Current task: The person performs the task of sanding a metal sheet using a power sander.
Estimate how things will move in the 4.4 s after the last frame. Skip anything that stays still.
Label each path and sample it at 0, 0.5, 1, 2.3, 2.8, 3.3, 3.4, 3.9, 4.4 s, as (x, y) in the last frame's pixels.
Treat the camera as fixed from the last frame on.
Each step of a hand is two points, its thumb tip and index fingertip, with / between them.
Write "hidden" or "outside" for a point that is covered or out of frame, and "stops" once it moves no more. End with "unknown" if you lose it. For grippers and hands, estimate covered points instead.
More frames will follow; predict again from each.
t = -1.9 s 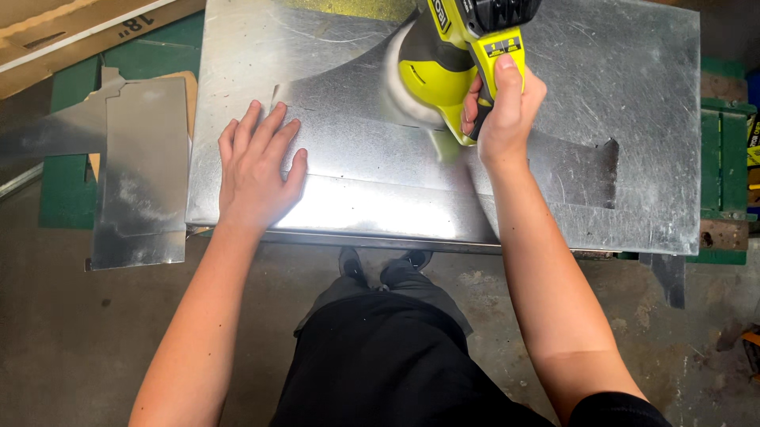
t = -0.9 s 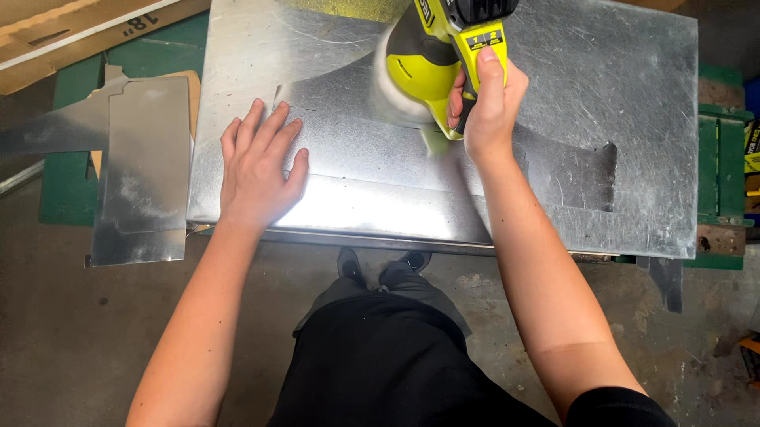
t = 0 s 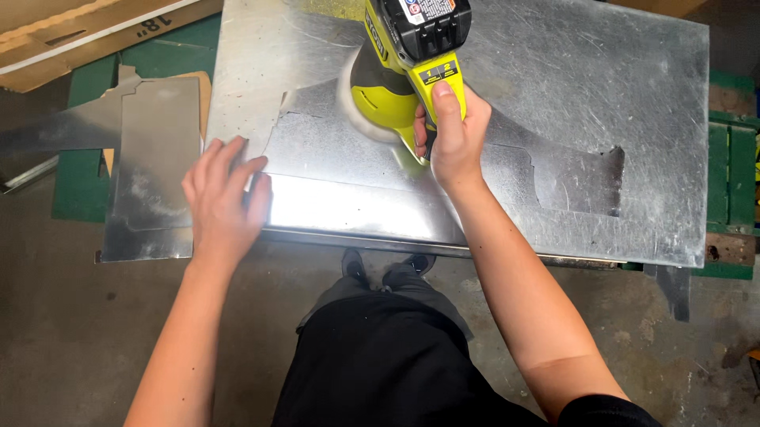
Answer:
lime-green Ryobi power sander: (406, 62) (360, 73) (326, 90) (455, 110) (471, 105) (464, 106) (465, 106) (486, 111) (510, 111)
left hand: (263, 180)/(265, 165) (270, 181)/(268, 163) (262, 181)/(266, 160) (262, 180)/(266, 157) (260, 180)/(266, 158) (261, 180)/(266, 157) (261, 180)/(266, 157) (263, 180)/(267, 157) (342, 154)/(333, 126)
right hand: (440, 84)/(426, 115) (392, 87)/(376, 125) (360, 108)/(350, 142) (504, 152)/(476, 180) (517, 149)/(487, 177) (510, 150)/(481, 177) (511, 151)/(482, 178) (533, 156)/(504, 179) (533, 156)/(533, 173)

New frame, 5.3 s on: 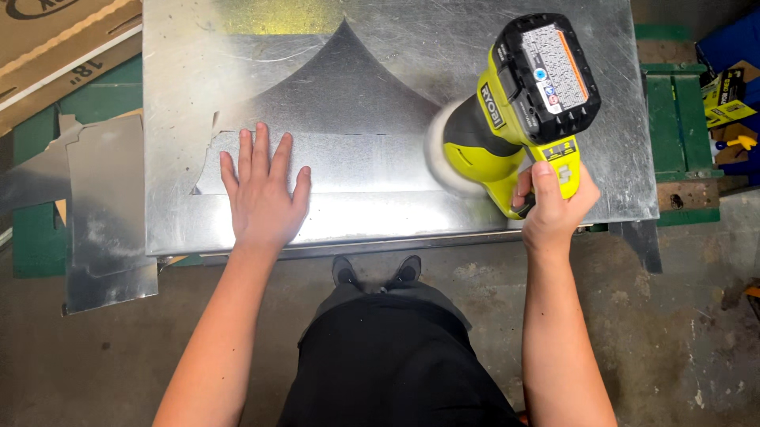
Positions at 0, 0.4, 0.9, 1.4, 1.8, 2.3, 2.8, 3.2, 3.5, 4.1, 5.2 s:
lime-green Ryobi power sander: (513, 119) (541, 123) (577, 122) (582, 117) (582, 119) (538, 117) (503, 115) (467, 109) (432, 97) (379, 61) (386, 68)
right hand: (540, 160)/(531, 180) (569, 167)/(559, 185) (603, 170)/(594, 179) (610, 165)/(602, 176) (608, 169)/(599, 181) (567, 165)/(560, 179) (529, 157)/(522, 176) (493, 152)/(488, 170) (458, 136)/(460, 153) (404, 95)/(410, 109) (407, 103)/(414, 119)

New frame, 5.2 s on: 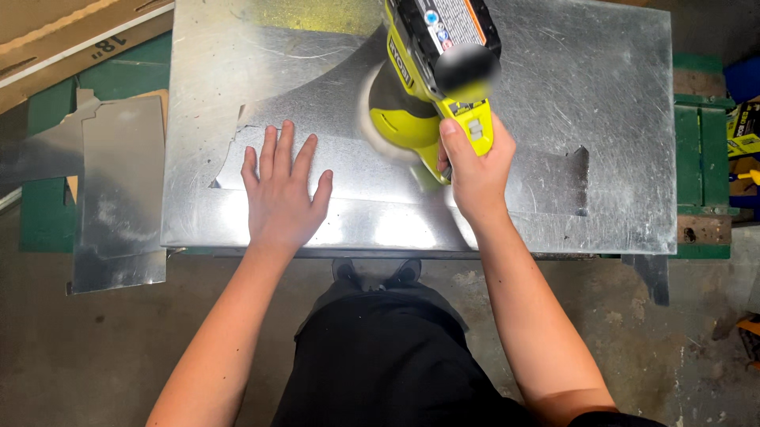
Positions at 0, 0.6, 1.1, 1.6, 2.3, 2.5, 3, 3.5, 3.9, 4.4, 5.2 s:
lime-green Ryobi power sander: (426, 81) (480, 132) (541, 145) (584, 150) (598, 151) (579, 149) (546, 141) (532, 135) (519, 133) (504, 123) (493, 120)
left hand: (330, 174)/(314, 140) (330, 174)/(314, 140) (331, 173)/(313, 140) (327, 173)/(313, 136) (328, 174)/(312, 135) (328, 173)/(312, 135) (330, 173)/(314, 140) (330, 173)/(314, 139) (287, 183)/(280, 162) (274, 218)/(265, 186) (264, 209)/(257, 191)
right hand: (444, 118)/(448, 135) (501, 181)/(500, 195) (566, 195)/(553, 215) (613, 205)/(597, 218) (627, 205)/(609, 216) (612, 202)/(596, 214) (575, 191)/(564, 201) (557, 184)/(547, 195) (547, 179)/(537, 194) (534, 171)/(524, 186) (526, 169)/(524, 186)

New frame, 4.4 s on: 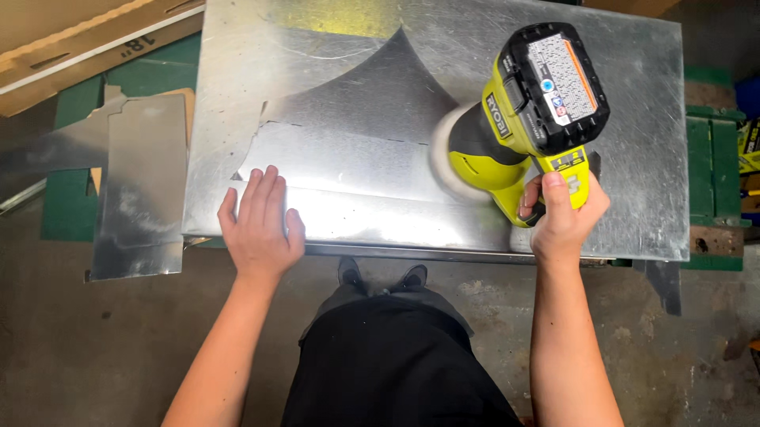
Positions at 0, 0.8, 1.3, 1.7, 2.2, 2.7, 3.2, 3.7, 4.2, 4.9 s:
lime-green Ryobi power sander: (521, 123) (511, 120) (492, 120) (446, 120) (392, 118) (348, 110) (304, 116) (314, 115) (273, 119) (331, 92)
left hand: (292, 210)/(285, 180) (284, 200)/(278, 183) (286, 199)/(279, 176) (284, 198)/(278, 176) (280, 198)/(274, 179) (276, 199)/(273, 181) (274, 201)/(272, 182) (261, 196)/(247, 170) (194, 165)/(204, 151) (246, 174)/(265, 162)
right hand: (550, 169)/(539, 186) (543, 167)/(539, 185) (525, 163)/(519, 178) (481, 164)/(480, 180) (427, 161)/(431, 177) (379, 154)/(386, 171) (336, 159)/(348, 171) (349, 156)/(357, 165) (314, 150)/(327, 159) (368, 124)/(377, 144)

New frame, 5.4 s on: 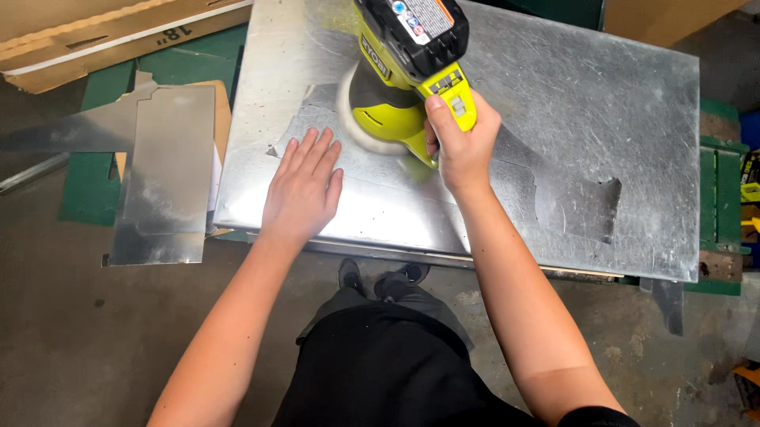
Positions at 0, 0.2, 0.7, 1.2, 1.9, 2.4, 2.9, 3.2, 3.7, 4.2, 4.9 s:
lime-green Ryobi power sander: (401, 68) (403, 63) (443, 48) (482, 49) (484, 117) (529, 138) (592, 156) (623, 172) (660, 190) (651, 186) (580, 152)
right hand: (430, 96)/(432, 118) (433, 87)/(442, 107) (470, 74)/(471, 96) (506, 66)/(504, 90) (512, 158)/(508, 183) (552, 184)/(542, 202) (614, 201)/(598, 218) (648, 224)/(629, 239) (681, 241)/(656, 249) (673, 240)/(653, 250) (598, 199)/(584, 214)

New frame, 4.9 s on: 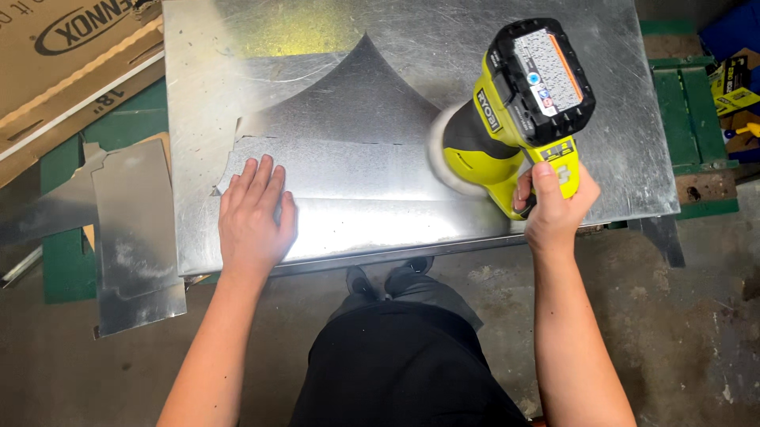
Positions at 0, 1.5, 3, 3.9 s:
lime-green Ryobi power sander: (512, 116) (352, 55) (389, 115) (535, 132)
right hand: (539, 160)/(533, 177) (378, 77)/(392, 97) (425, 156)/(432, 166) (595, 173)/(566, 177)

